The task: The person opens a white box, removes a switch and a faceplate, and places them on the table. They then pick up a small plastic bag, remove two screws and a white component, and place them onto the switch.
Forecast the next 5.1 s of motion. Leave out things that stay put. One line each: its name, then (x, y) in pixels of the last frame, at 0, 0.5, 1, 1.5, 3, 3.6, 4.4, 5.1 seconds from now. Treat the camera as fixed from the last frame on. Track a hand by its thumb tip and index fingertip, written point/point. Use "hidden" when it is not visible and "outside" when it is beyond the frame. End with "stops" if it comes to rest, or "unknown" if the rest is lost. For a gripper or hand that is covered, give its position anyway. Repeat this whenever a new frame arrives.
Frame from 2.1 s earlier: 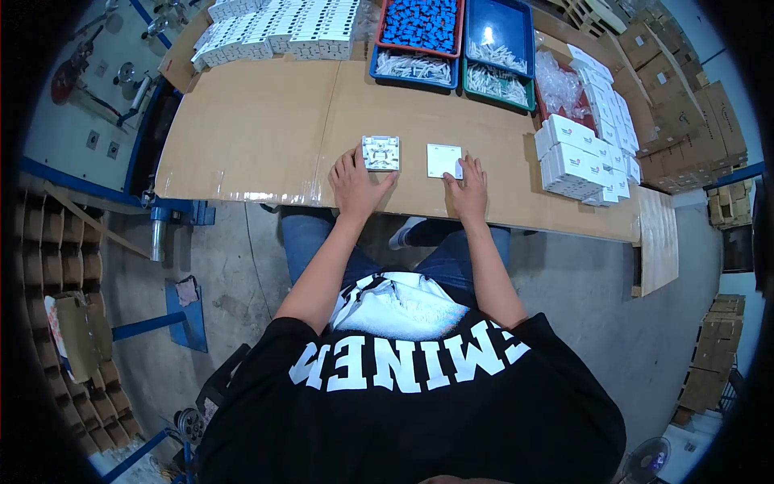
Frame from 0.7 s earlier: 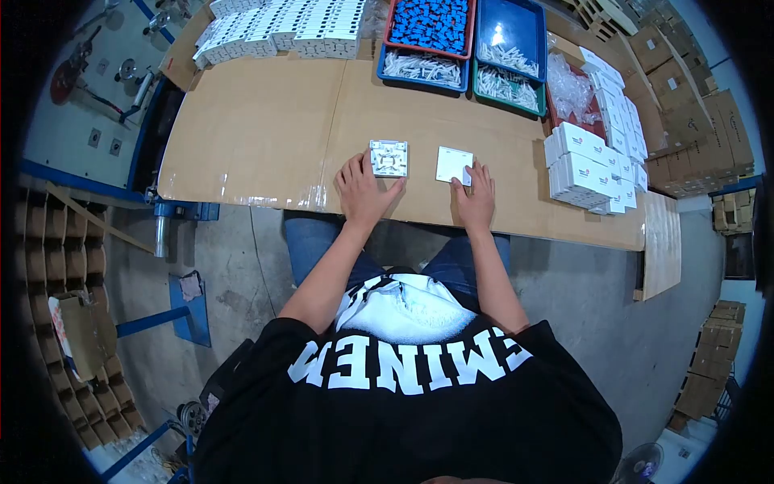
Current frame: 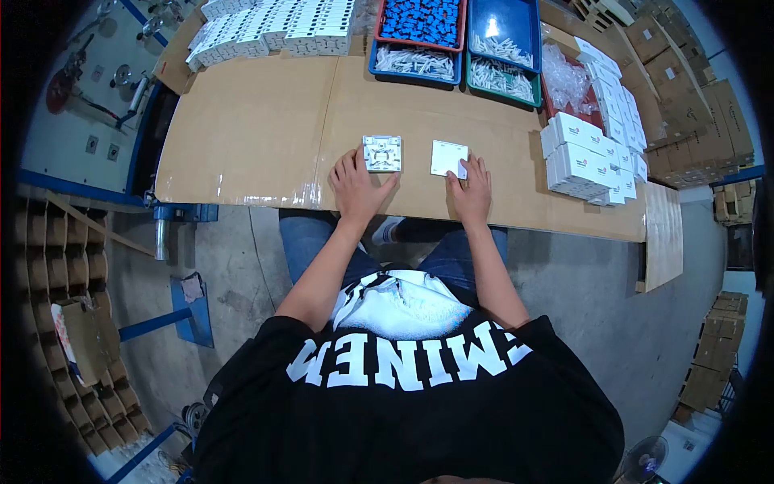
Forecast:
small clear plastic bag: hidden hidden hidden hidden (561, 31) (451, 164) (427, 144) (427, 148)
left hand: (395, 176)/(362, 147) (395, 176)/(363, 145) (398, 176)/(369, 141) (399, 175)/(369, 141) (395, 173)/(361, 135) (440, 159)/(440, 162) (415, 148)/(407, 138) (426, 161)/(424, 155)
right hand: (449, 174)/(462, 162) (449, 175)/(463, 161) (456, 175)/(467, 162) (459, 171)/(469, 160) (567, 33)/(571, 31) (457, 172)/(463, 158) (440, 156)/(438, 156) (432, 166)/(430, 162)

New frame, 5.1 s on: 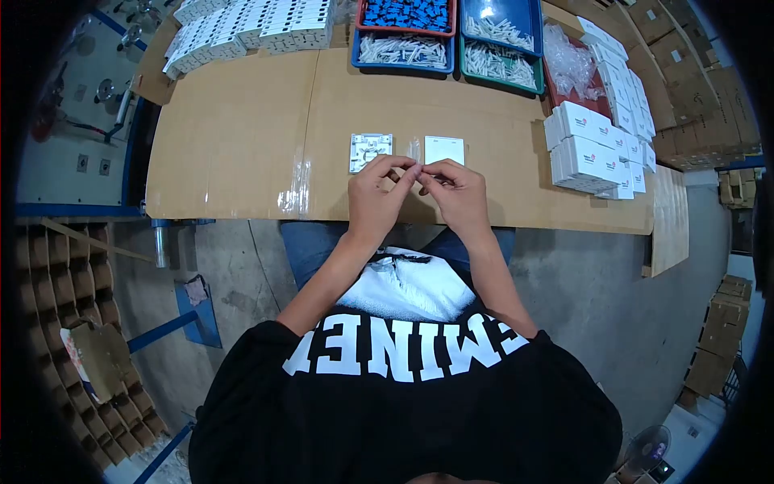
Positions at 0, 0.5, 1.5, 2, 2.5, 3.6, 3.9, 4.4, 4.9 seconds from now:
small clear plastic bag: (415, 155) (418, 158) (409, 168) (405, 171) (411, 172) (328, 156) (332, 156) (337, 154) (339, 153)
left hand: (413, 171)/(411, 164) (415, 174)/(411, 169) (398, 160)/(397, 161) (407, 164)/(403, 163) (401, 164)/(401, 159) (338, 147)/(333, 144) (345, 148)/(335, 145) (351, 149)/(337, 144) (352, 150)/(338, 144)
right hand: (421, 175)/(419, 170) (437, 160)/(436, 152) (423, 175)/(426, 168) (427, 181)/(417, 179) (430, 175)/(422, 176) (398, 58)/(393, 55) (372, 54)/(367, 51) (383, 45)/(377, 44) (375, 54)/(376, 52)

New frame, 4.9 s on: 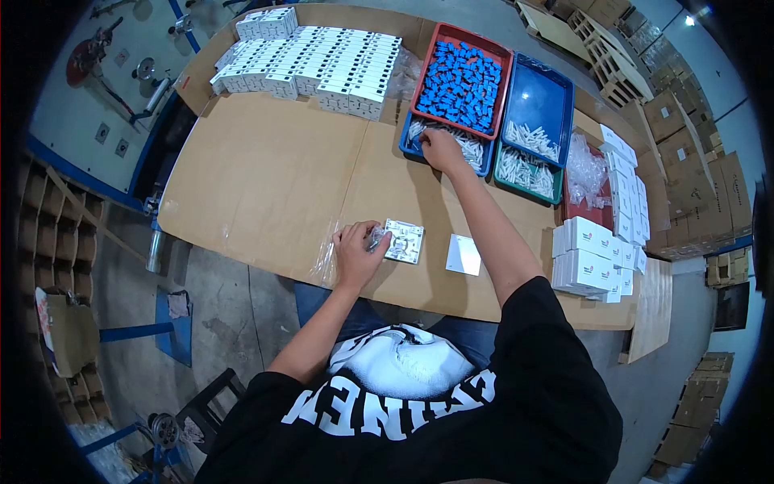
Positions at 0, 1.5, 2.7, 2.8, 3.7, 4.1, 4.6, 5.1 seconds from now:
small clear plastic bag: (376, 237) (379, 239) (390, 242) (387, 241) (379, 242) (381, 244) (404, 258) (424, 281)
small white plastic pin: hidden (388, 226) (406, 241) (402, 243) hidden hidden hidden hidden
left hand: (389, 237)/(377, 228) (387, 242)/(381, 222) (366, 240)/(397, 215) (365, 239)/(391, 215) (352, 230)/(390, 217) (353, 228)/(391, 216) (388, 244)/(414, 242) (418, 267)/(438, 273)
right hand: (423, 143)/(423, 140) (390, 227)/(391, 226) (398, 264)/(395, 259) (397, 262)/(394, 259) (395, 261)/(387, 257) (402, 257)/(396, 258) (494, 208)/(493, 203) (522, 139)/(527, 139)

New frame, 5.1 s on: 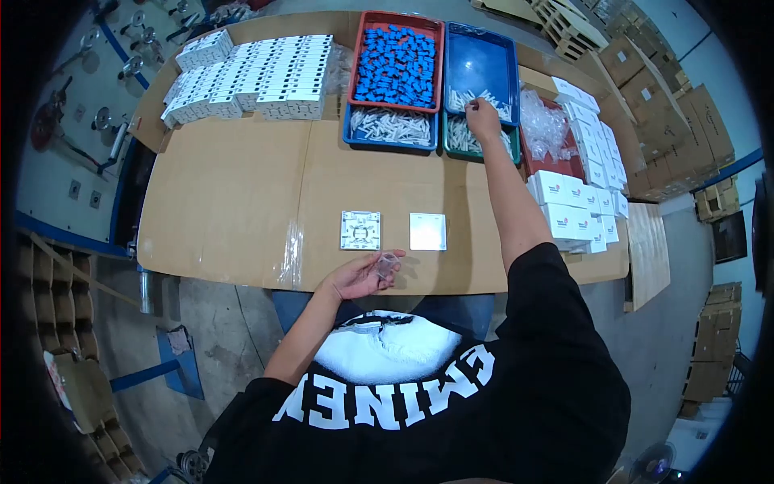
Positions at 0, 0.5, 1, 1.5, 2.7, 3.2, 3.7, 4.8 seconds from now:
small white plastic pin: hidden (474, 102) (405, 216) (384, 260) hidden hidden hidden hidden
small white plastic pin: hidden hidden hidden hidden hidden hidden (489, 136) (389, 264)
right hand: (467, 105)/(472, 104) (474, 95)/(478, 95) (413, 215)/(412, 207) (394, 262)/(390, 258) (453, 168)/(454, 166) (491, 139)/(487, 133) (494, 136)/(494, 132) (396, 267)/(391, 262)

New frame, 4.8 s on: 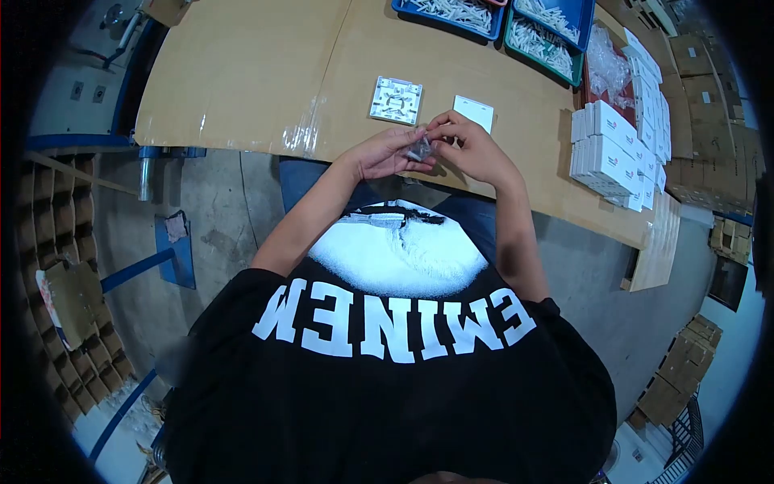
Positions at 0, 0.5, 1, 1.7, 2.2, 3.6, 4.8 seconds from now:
small white plastic pin: hidden hidden hidden hidden (471, 4) (431, 127) hidden
right hand: (434, 146)/(429, 140) (418, 140)/(416, 144) (460, 51)/(460, 48) (463, 13)/(461, 3) (466, 7)/outside (444, 125)/(445, 118) (427, 121)/(422, 133)

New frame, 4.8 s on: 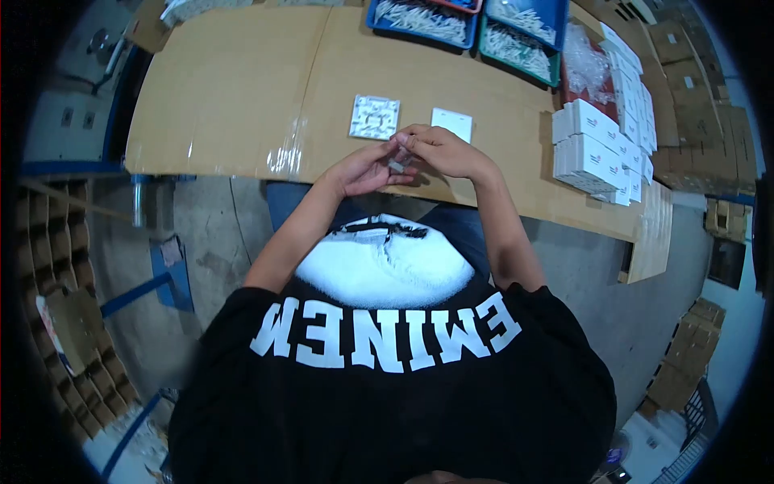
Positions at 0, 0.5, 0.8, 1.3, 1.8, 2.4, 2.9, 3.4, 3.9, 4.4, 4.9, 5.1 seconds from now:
small white plastic pin: hidden hidden hidden (524, 12) (457, 116) (403, 153) hidden hidden hidden hidden hidden hidden
left hand: (392, 138)/(417, 149) (393, 137)/(420, 151) (395, 137)/(423, 152) (398, 141)/(424, 155) (394, 135)/(421, 151) (395, 141)/(415, 152) (400, 139)/(420, 160) (401, 149)/(406, 154) (401, 137)/(404, 136) (400, 134)/(400, 129) (392, 132)/(391, 128) (392, 133)/(391, 128)
right hand: (403, 138)/(400, 150) (517, 35)/(521, 36) (523, 21)/(525, 17) (526, 11)/(529, 12) (473, 120)/(472, 114) (409, 156)/(410, 150) (417, 170)/(417, 165) (417, 160)/(417, 154) (420, 150)/(416, 143) (421, 143)/(421, 130) (419, 143)/(417, 138) (419, 143)/(418, 138)

